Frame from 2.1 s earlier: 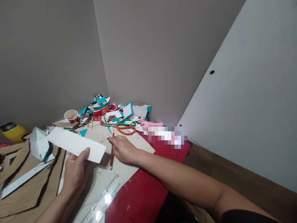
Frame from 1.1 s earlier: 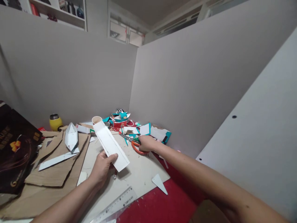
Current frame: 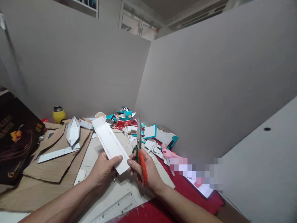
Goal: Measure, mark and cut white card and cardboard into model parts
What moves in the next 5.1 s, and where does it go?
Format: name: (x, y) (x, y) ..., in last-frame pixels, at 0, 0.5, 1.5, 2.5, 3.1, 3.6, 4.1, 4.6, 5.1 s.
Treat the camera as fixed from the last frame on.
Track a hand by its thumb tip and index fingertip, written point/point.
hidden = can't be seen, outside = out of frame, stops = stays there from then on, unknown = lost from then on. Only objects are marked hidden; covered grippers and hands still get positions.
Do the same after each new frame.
white card strip: (111, 146) (116, 142) (114, 147) (119, 147) (119, 147) (117, 157) (117, 163) stops
orange and green scissors: (140, 154) (146, 153) (135, 146) (143, 145) stops
red pencil: (115, 176) (115, 176) (115, 176) (129, 169) (142, 153) (137, 160) (148, 152) stops
clear plastic ruler: (111, 209) (111, 209) (111, 209) (111, 209) (132, 200) (102, 206) (109, 203) (109, 195) (138, 178)
left hand: (123, 157)/(125, 155) (120, 149)/(127, 152) (122, 157)/(124, 160) (128, 176)/(124, 178) (118, 205)/(122, 208) (116, 204)/(124, 208) (114, 203)/(125, 204) (112, 201)/(120, 206) (137, 194)/(148, 189)
right hand: (126, 162)/(132, 159) (132, 159)/(136, 156) (137, 151)/(139, 151) (131, 169)/(126, 165) (136, 151)/(132, 146) (133, 171)/(127, 153) (138, 152)/(137, 145) (138, 151)/(136, 144) (140, 148)/(137, 143)

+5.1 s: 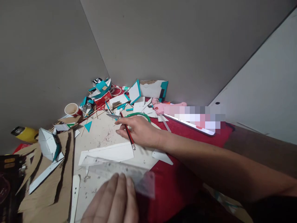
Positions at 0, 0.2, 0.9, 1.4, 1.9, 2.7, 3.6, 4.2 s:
red pencil: (128, 131) (127, 133) (128, 134) (128, 140) (127, 137) (128, 137) (130, 116) (133, 118)
clear plastic ruler: (118, 175) (107, 156) (107, 157) (107, 156) (107, 157) (108, 157) (106, 158) (107, 172)
left hand: (120, 199)/(134, 181) (113, 169)/(118, 156) (121, 166)/(125, 153) (121, 165)/(124, 152) (119, 163)/(124, 151) (124, 160)/(126, 150) (121, 156)/(123, 147) (124, 172)/(125, 165)
right hand: (118, 132)/(114, 127) (118, 134)/(114, 128) (121, 135)/(117, 131) (121, 138)/(116, 136) (122, 137)/(122, 142) (122, 137)/(121, 141) (117, 118)/(119, 127) (119, 126)/(118, 128)

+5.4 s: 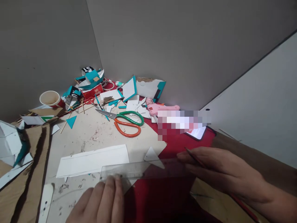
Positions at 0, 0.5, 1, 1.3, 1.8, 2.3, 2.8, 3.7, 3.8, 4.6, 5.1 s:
white card strip: (93, 161) (97, 160) (56, 157) (77, 146) (120, 154) (123, 152) stops
red pencil: (222, 187) (240, 171) (265, 175) (285, 178) (282, 193) (203, 157) (159, 158) (158, 156) (159, 157) (163, 155) (163, 155)
clear plastic ruler: (144, 170) (169, 145) (184, 134) (197, 124) (169, 151) (132, 169) (115, 154) (112, 150) stops
right hand: (185, 163)/(175, 160) (202, 153)/(199, 152) unknown

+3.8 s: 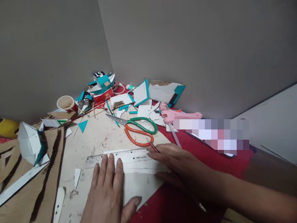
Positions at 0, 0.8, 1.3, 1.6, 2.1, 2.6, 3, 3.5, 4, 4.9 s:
red pencil: (177, 175) (182, 174) (182, 174) (182, 174) (182, 174) (181, 174) (181, 174) (181, 175) (181, 175) (121, 140)
clear plastic ruler: (122, 159) (123, 157) (122, 158) (122, 157) (122, 157) (121, 158) (120, 160) (120, 160) (120, 159) (115, 163)
left hand: (133, 195)/(122, 162) (127, 191)/(122, 161) (124, 191)/(124, 161) (123, 191)/(122, 161) (127, 192)/(123, 161) (130, 195)/(121, 162) (128, 196)/(121, 163) (127, 197)/(121, 164) (130, 196)/(120, 163) (132, 195)/(121, 165)
right hand: (158, 170)/(148, 158) (164, 172)/(152, 157) (164, 170)/(152, 158) (164, 170)/(152, 158) (164, 170)/(152, 158) (163, 171)/(151, 158) (162, 170)/(151, 159) (163, 169)/(151, 158) (163, 169)/(151, 158) (105, 150)/(109, 152)

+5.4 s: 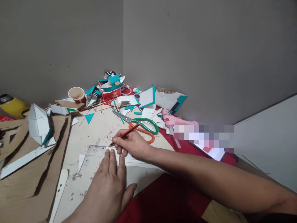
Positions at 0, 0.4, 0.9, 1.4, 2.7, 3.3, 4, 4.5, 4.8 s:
red pencil: (124, 135) (124, 135) (123, 136) (122, 134) (130, 131) (138, 127) (135, 135) (133, 134) (131, 143)
clear plastic ruler: (117, 154) (117, 154) (117, 154) (116, 154) (118, 155) (118, 159) (120, 167) (121, 170) (121, 171)
left hand: (132, 183)/(124, 154) (132, 183)/(123, 155) (131, 183)/(123, 155) (132, 182)/(123, 154) (132, 183)/(122, 156) (130, 182)/(124, 160) (128, 188)/(125, 170) (128, 189)/(125, 172) (129, 191)/(124, 171)
right hand: (112, 139)/(114, 143) (111, 140)/(114, 143) (111, 141)/(113, 144) (111, 139)/(112, 142) (122, 141)/(125, 146) (122, 128)/(121, 135) (116, 136)/(116, 149) (118, 148)/(120, 155) (118, 156)/(116, 158)

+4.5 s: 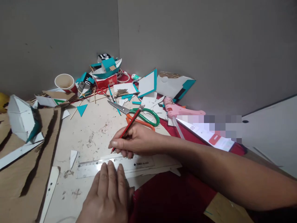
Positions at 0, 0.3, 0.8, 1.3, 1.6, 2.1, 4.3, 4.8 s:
white card strip: (138, 165) (138, 165) (138, 165) (138, 165) (138, 165) (138, 165) (138, 165) (137, 173)
red pencil: (128, 128) (126, 137) (124, 142) (120, 143) (119, 143) (124, 146) (137, 148) (138, 163)
right hand: (110, 145)/(113, 152) (111, 153)/(109, 155) (109, 156)/(106, 159) (106, 157)/(103, 159) (105, 157)/(102, 160) (110, 156)/(112, 164) (116, 151)/(111, 149) (123, 167)/(113, 157)

